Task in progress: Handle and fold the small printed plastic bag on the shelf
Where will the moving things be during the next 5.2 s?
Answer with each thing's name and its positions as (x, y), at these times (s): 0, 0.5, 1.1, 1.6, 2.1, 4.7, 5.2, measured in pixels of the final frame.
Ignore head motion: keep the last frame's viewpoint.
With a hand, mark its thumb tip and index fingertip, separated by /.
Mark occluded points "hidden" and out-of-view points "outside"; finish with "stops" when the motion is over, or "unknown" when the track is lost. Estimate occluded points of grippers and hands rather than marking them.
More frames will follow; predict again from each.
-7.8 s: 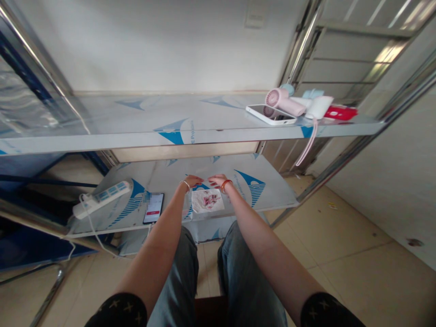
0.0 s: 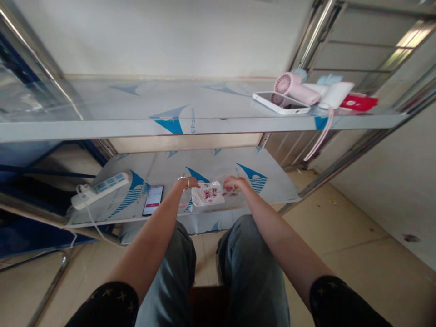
small clear plastic bag: (223, 185) (209, 181) (207, 179) (209, 177) (208, 177) (208, 181) (208, 181)
right hand: (226, 189)/(225, 190) (215, 184)/(217, 184) (205, 173)/(208, 180) (211, 170)/(209, 176) (209, 174)/(207, 174) (208, 178)/(206, 181) (206, 178)/(206, 182)

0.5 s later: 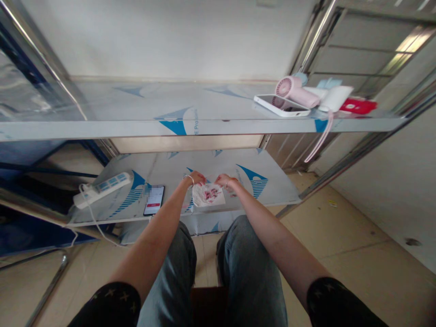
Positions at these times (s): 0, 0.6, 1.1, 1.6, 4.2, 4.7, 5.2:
left hand: (203, 182)/(205, 183) (203, 176)/(205, 178) (207, 176)/(209, 175) (209, 175)/(210, 174) unknown
right hand: (216, 185)/(218, 184) (207, 173)/(209, 181) (212, 171)/(211, 177) (210, 174)/(208, 175) (209, 179)/(207, 182) stops

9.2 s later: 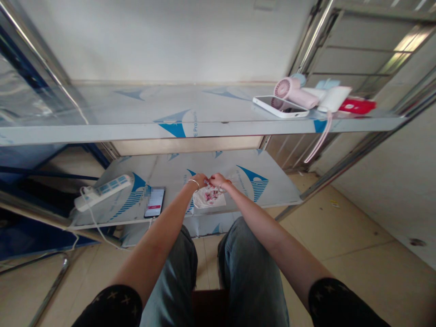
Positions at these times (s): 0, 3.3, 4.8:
small clear plastic bag: (208, 183) (203, 162) (181, 208)
right hand: (208, 181)/(210, 186) (194, 169)/(205, 157) unknown

